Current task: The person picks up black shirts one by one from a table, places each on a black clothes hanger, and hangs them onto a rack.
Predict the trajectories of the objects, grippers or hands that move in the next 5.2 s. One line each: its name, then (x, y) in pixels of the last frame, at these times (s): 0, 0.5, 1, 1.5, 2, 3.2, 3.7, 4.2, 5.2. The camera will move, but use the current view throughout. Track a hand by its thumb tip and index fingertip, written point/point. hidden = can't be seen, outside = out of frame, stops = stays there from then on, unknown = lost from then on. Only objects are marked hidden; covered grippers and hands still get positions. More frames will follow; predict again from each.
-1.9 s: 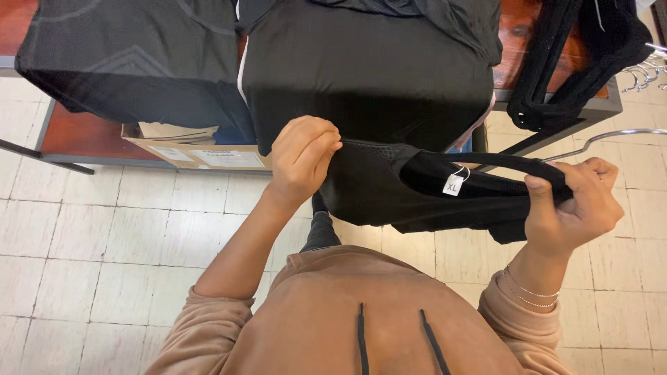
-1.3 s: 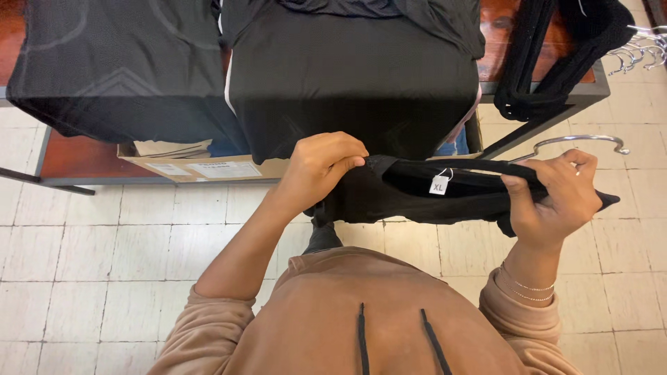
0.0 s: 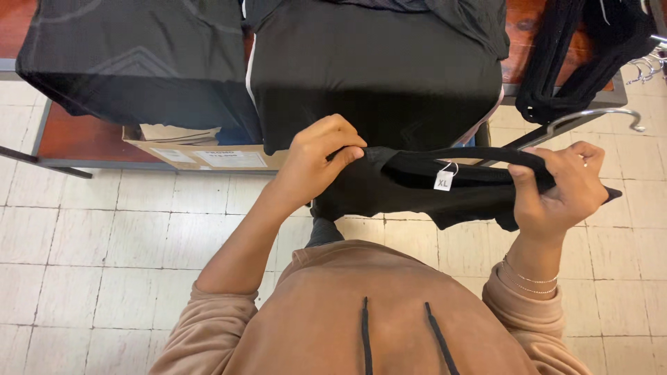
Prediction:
black mesh-panel T-shirt, size XL: (406, 198) (416, 204) (394, 189) (391, 180) (394, 184) (396, 198) (396, 195) (380, 189) (337, 201)
black velvet hanger: (495, 155) (475, 154) (461, 129) (452, 144) (464, 128) (432, 133) (433, 126) (385, 110) (309, 134)
left hand: (361, 146)/(364, 145) (367, 145)/(367, 131) (372, 149)/(370, 139) (384, 158)/(383, 151) (390, 148)/(386, 141) (355, 137)/(348, 131) (361, 134)/(354, 129) (319, 128)/(313, 121) (228, 165)/(224, 162)
right hand: (520, 154)/(523, 161) (495, 154)/(500, 159) (439, 146)/(443, 139) (424, 166)/(419, 176) (415, 162)/(409, 156) (541, 155)/(545, 155) (543, 148)/(538, 148) (581, 168)/(574, 167) (419, 147)/(425, 122)

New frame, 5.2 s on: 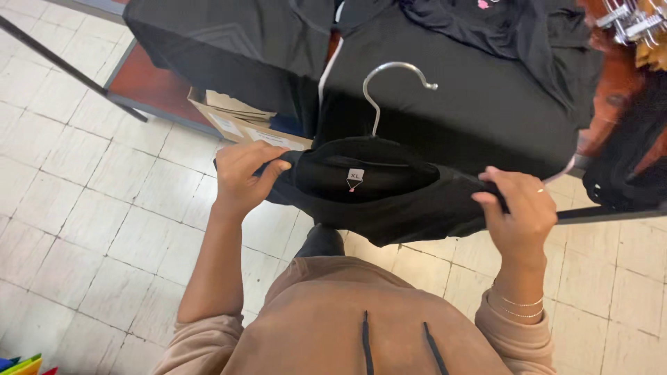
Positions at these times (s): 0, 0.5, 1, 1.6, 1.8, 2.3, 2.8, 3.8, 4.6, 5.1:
black mesh-panel T-shirt, size XL: (370, 217) (292, 153) outside (283, 19) (278, 8) outside stops
black velvet hanger: (370, 149) (292, 17) outside outside outside stops
black mesh-panel T-shirt, size XXL: (459, 94) (459, 94) (459, 94) (459, 94) (459, 94) (459, 94) (498, 61) (472, 92) (481, 73) (466, 92)
black velvet hanger: hidden hidden hidden hidden hidden hidden hidden hidden outside (656, 94)
left hand: (289, 157)/(286, 153) (98, 52)/(104, 48) outside outside outside outside (433, 2)/outside (460, 69)/(458, 56) (518, 137)/(490, 149) (463, 33)/(463, 24)
right hand: (477, 194)/(490, 172) (383, 41)/(388, 35) outside outside outside (514, 66)/(516, 53) (618, 49)/(614, 51) outside outside unknown

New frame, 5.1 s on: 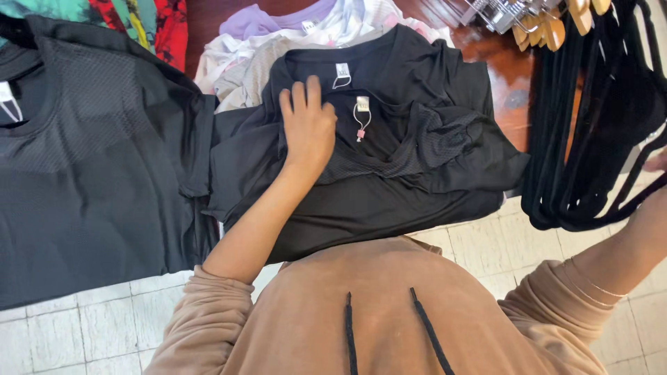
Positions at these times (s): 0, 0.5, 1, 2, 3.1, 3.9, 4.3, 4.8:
black mesh-panel T-shirt, size XXL: (365, 177) (367, 185) (378, 220) outside (339, 329) (363, 172) stops
black velvet hanger: (543, 82) (425, 29) (391, 57) (391, 57) (391, 57) (379, 31) outside (456, 61)
left hand: (328, 116)/(322, 115) (316, 145)/(342, 144) (284, 269)/(287, 204) outside (104, 344)/(98, 350) (320, 86)/(316, 89) (299, 99)/(298, 112) (283, 97)/(289, 109)

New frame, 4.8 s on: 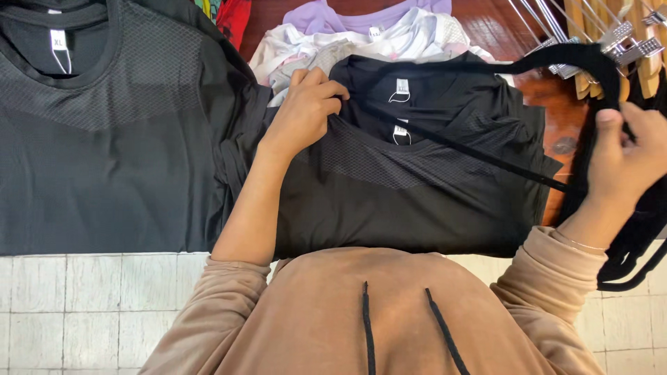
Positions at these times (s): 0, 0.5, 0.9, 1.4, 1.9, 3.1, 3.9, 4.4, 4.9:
black mesh-panel T-shirt, size XXL: (396, 193) (386, 195) (381, 201) (374, 199) (384, 204) (397, 221) outside outside outside
black velvet hanger: (511, 104) (455, 116) (398, 95) (390, 85) (372, 101) (388, 108) (442, 323) (428, 365) outside
left hand: (329, 102)/(332, 115) (352, 94)/(357, 108) (345, 101)/(360, 97) (350, 85)/(348, 54) (334, 98)/(337, 73) (349, 119)/(346, 93) (395, 361)/(381, 344) outside outside
right hand: (606, 109)/(614, 109) (476, 104)/(483, 102) (431, 103)/(440, 93) (414, 182)/(396, 162) (504, 174)/(521, 180) (553, 209)/(559, 197) (652, 368)/outside outside outside

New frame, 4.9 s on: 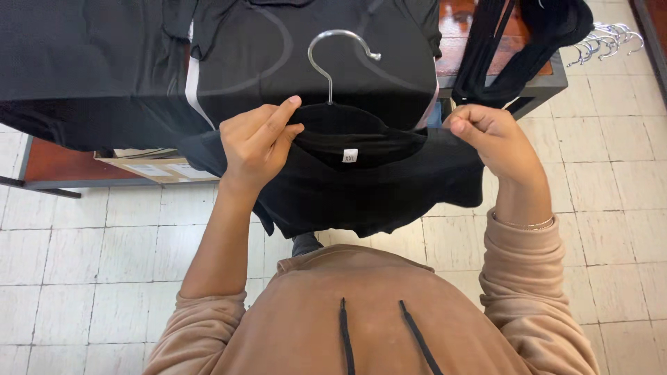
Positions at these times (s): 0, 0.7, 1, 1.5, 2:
black mesh-panel T-shirt, size XXL: (354, 196) (318, 172) (309, 171) (304, 188) (301, 181)
black velvet hanger: (333, 118) (273, 96) (287, 128) (287, 134) (247, 111)
left hand: (301, 120)/(297, 99) (239, 100)/(223, 79) (254, 127)/(244, 114) (253, 134)/(248, 120) (217, 117)/(199, 98)
right hand: (453, 121)/(455, 136) (460, 144)/(473, 135) (448, 123)/(441, 102) (392, 121)/(397, 133) (434, 106)/(429, 93)

